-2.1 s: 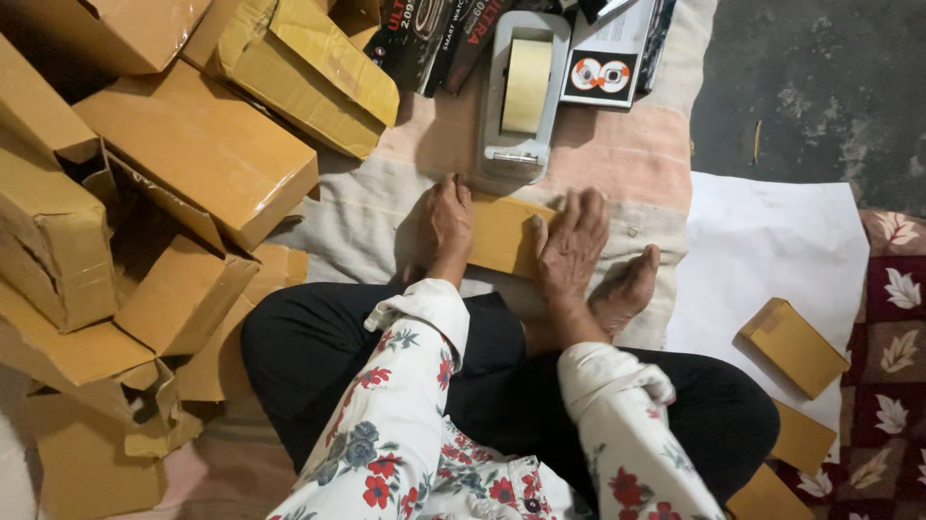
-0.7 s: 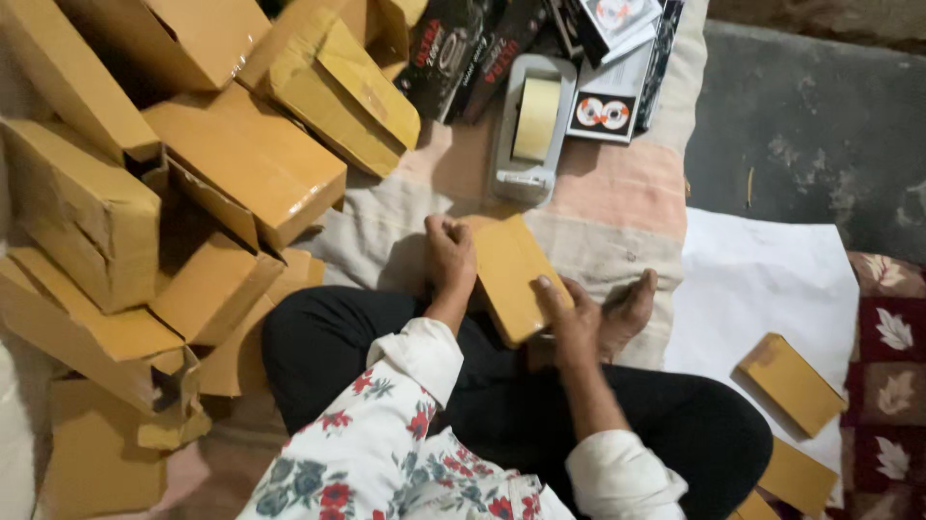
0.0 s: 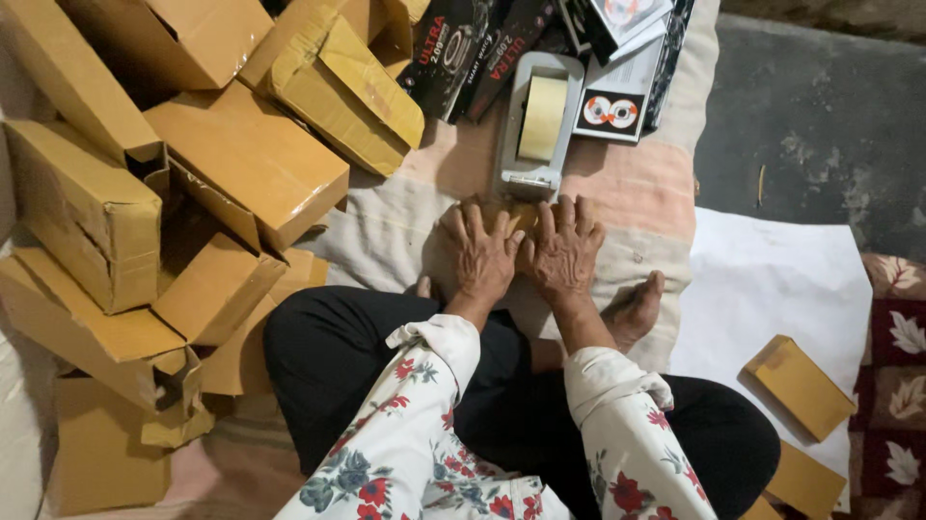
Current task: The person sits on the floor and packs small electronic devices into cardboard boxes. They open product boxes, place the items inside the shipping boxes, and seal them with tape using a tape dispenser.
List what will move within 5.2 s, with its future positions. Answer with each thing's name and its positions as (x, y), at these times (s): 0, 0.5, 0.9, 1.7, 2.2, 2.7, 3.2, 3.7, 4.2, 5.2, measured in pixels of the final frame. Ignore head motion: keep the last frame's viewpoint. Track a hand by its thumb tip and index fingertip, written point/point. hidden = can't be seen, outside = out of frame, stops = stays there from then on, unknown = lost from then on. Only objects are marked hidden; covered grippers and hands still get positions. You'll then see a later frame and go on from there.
small taped cardboard box: (522, 238) (528, 253) (519, 247) (523, 260) (512, 261) (746, 234) (833, 400) stops
black ULTRA watch box lid: (628, 14) (628, 14) (628, 14) (628, 14) (628, 14) (628, 14) (628, 14) (628, 14) outside (486, 255)
left hand: (519, 231)/(505, 210) (514, 228)/(506, 222) (514, 241)/(504, 215) (515, 228)/(496, 207) (482, 202)/(451, 217) (466, 210)/(463, 215) (462, 209)/(457, 207) (445, 178)/(444, 190) (454, 178)/(449, 188) (498, 268)/(487, 269)
right hand: (524, 237)/(543, 201) (516, 234)/(540, 218) (526, 236)/(544, 214) (531, 235)/(544, 230) (532, 254)/(547, 227) (780, 295)/(759, 295) (759, 331)/(745, 331) (608, 240)/(600, 232) (591, 37)/outside (503, 298)/(527, 260)

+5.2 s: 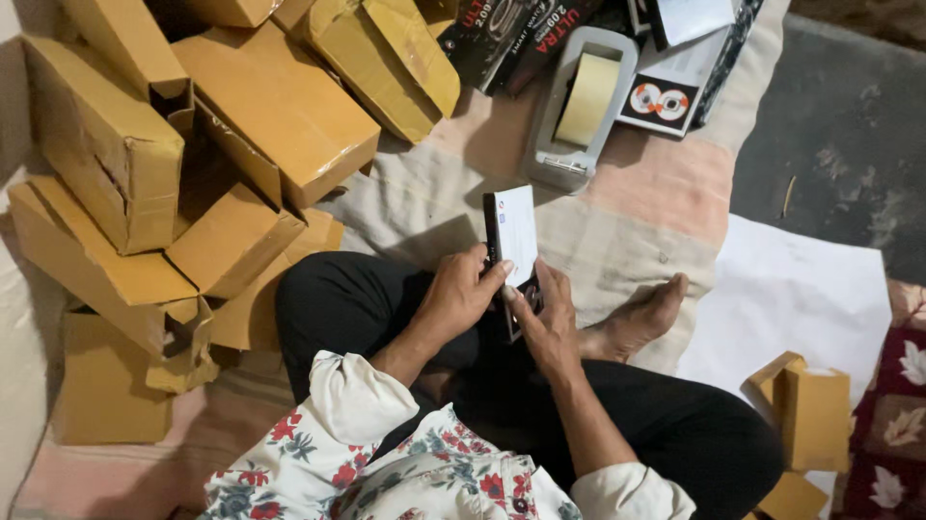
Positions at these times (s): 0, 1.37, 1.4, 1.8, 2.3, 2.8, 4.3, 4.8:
black ULTRA watch box lid: (512, 257) (477, 229) (467, 227) (478, 187) (456, 172) (395, 217) stops
white watch box tray: hidden (529, 235) (525, 238) (559, 191) (587, 243) (557, 235) (447, 188) (492, 210)
long orange watch strap: hidden (508, 260) (512, 263) (537, 237) (490, 224) stops
left hand: (512, 264)/(499, 263) (507, 228)/(486, 176) (500, 220)/(481, 170) (506, 207)/(474, 124) (467, 218)/(434, 140) (491, 215)/(507, 213) (421, 167)/(426, 156) (468, 191)/(460, 186)
right hand: (511, 293)/(540, 258) (534, 262)/(535, 245) (536, 261)/(539, 243) (567, 239)/(580, 222) (595, 262)/(590, 247) (574, 254)/(563, 240) (484, 268)/(480, 232) (537, 282)/(531, 267)

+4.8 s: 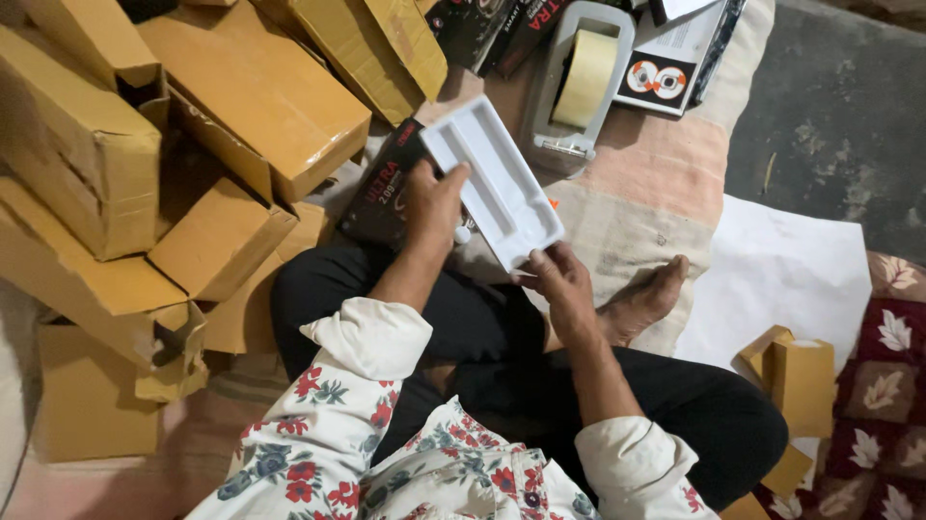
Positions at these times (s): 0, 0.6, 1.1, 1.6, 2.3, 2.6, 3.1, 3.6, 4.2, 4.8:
white watch box tray: (491, 183) (526, 260) (477, 204) (468, 212) (482, 226) (498, 228) stops
silver smartwatch body: (478, 272) (478, 272) (478, 272) (522, 236) (589, 224) (588, 202) stops
left hand: (465, 165)/(457, 161) (533, 213)/(543, 212) (461, 157)/(455, 179) (456, 159)/(444, 181) (475, 171)/(459, 200) (479, 171)/(487, 194) (477, 165)/(492, 190) (480, 165)/(503, 182) (478, 169)/(499, 187) (481, 168)/(493, 188)
right hand: (541, 255)/(533, 241) (573, 206)/(567, 189) (580, 234)/(582, 226) (512, 248)/(534, 230) (645, 185)/(570, 217) (654, 189)/(567, 218) (645, 199)/(559, 230) stops

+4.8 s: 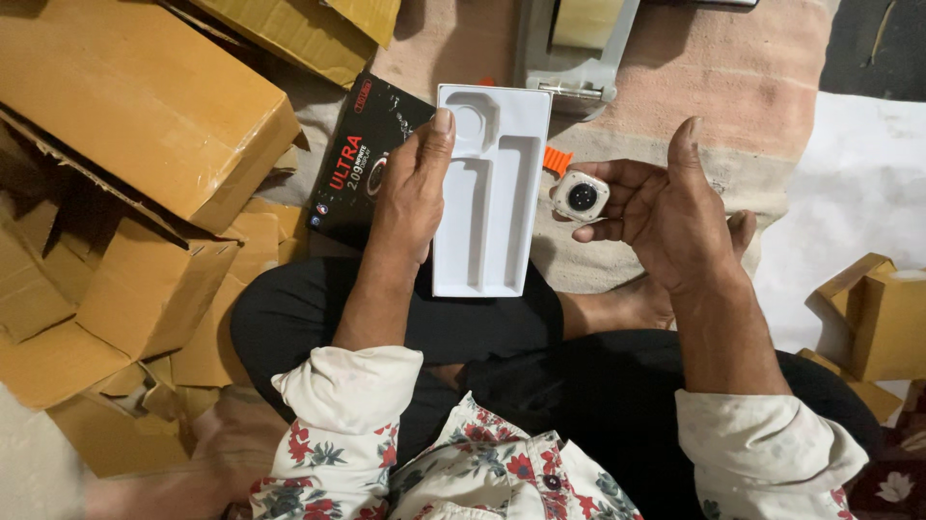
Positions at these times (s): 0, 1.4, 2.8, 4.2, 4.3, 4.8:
right hand: (697, 126)/(579, 176) (562, 204)/(606, 101) (579, 199)/(568, 171) (575, 220)/(583, 186) (577, 214)/(587, 182) (595, 207)/(603, 152)

